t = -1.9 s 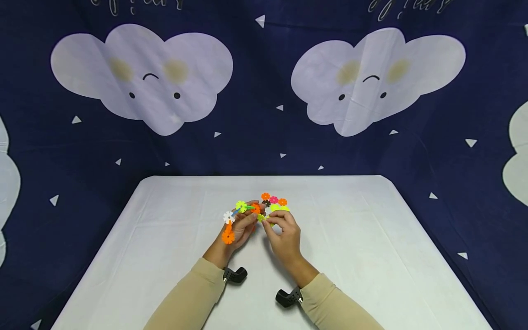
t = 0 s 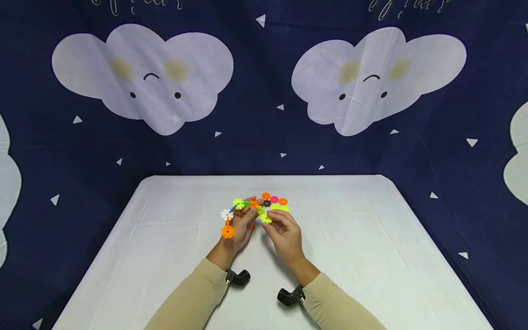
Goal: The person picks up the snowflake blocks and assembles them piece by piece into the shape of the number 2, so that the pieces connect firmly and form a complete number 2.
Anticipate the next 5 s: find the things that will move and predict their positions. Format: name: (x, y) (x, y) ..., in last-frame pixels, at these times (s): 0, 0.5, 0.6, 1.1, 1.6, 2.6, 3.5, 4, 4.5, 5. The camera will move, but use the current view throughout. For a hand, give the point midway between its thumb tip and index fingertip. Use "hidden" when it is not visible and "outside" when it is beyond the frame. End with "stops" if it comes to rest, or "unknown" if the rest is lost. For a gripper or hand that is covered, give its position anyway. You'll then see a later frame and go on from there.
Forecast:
neon yellow snowflake block: (285, 209) (285, 209) (285, 209) (285, 209) (285, 209) (284, 210) (270, 219) (266, 221) stops
right hand: (265, 221) (266, 221) (267, 220) (266, 221) (263, 223) (282, 210) (269, 220) stops

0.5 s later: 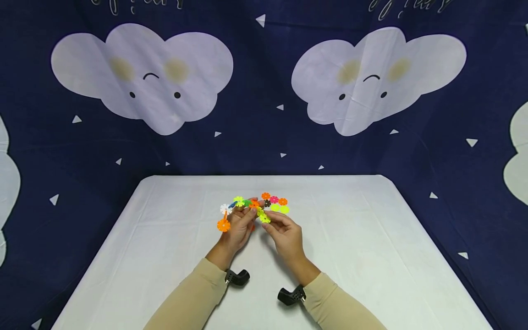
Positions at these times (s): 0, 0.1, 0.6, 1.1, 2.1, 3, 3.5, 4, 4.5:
neon yellow snowflake block: (285, 209) (285, 209) (285, 209) (285, 209) (284, 210) (270, 219) (266, 222) stops
right hand: (266, 221) (267, 220) (266, 221) (263, 223) (282, 210) (269, 220) stops

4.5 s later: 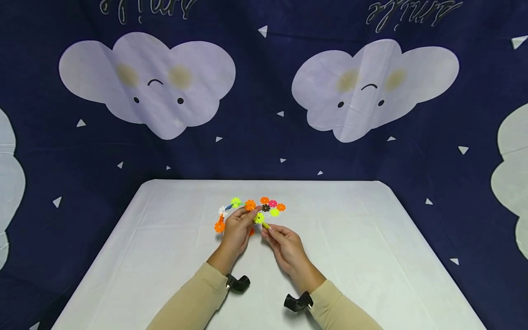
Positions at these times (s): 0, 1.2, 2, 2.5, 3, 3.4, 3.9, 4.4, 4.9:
neon yellow snowflake block: (274, 212) (274, 212) (274, 212) (274, 212) (274, 215) (275, 219) (274, 223) (266, 228) (265, 227)
right hand: (268, 228) (269, 229) (267, 229) (276, 218) (274, 211) (273, 220) (274, 224) (268, 231) (267, 230)

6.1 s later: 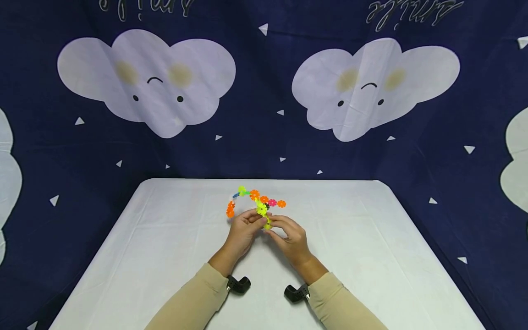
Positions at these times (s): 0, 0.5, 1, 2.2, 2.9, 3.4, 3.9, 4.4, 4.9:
orange snowflake block: (281, 204) (281, 204) (282, 202) (272, 225) stops
right hand: (270, 229) (285, 206) (281, 201) (270, 228) stops

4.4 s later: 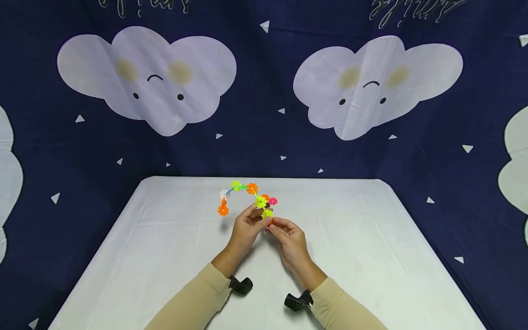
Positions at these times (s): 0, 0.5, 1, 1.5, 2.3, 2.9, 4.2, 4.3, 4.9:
multicolored snowflake block chain: (251, 190) (254, 190) (237, 185) (235, 184) (234, 183) (240, 184) stops
neon yellow snowflake block: (261, 202) (262, 203) (247, 195) (245, 194) (243, 192) (246, 192) stops
neon yellow snowflake block: (267, 214) (268, 216) (253, 208) (252, 206) (250, 204) (253, 203) stops
orange snowflake block: (270, 223) (271, 223) hidden hidden (256, 214) (258, 213) stops
white snowflake block: hidden hidden (268, 213) (267, 213) (262, 220) stops
left hand: (268, 212) (268, 213) (253, 204) (256, 207) (255, 206) (257, 207) stops
right hand: (271, 224) (272, 225) (270, 224) (266, 213) (264, 222) stops

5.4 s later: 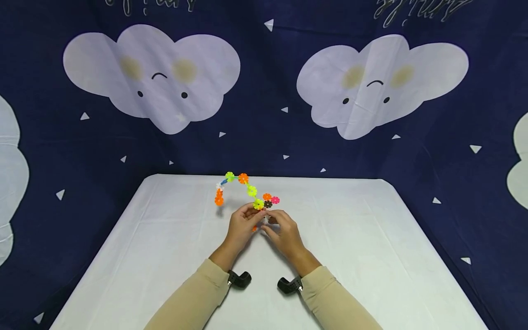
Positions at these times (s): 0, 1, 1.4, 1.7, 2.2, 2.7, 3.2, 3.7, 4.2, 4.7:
multicolored snowflake block chain: (243, 180) (240, 179) (241, 178) (238, 175) (242, 174) stops
neon yellow snowflake block: (252, 191) (249, 190) (249, 189) (246, 187) (249, 186) (243, 182) stops
neon yellow snowflake block: (258, 204) (254, 203) (255, 203) (252, 199) (253, 199) (247, 196) stops
dark brown snowflake block: (268, 204) (267, 203) (269, 202) (274, 203) (273, 206) (275, 205) (279, 205) stops
left hand: (264, 210) (261, 209) (261, 208) (259, 206) (259, 206) (252, 201) stops
right hand: (265, 220) (267, 203) (269, 203) (275, 204) (274, 207) (276, 207) (281, 207) stops

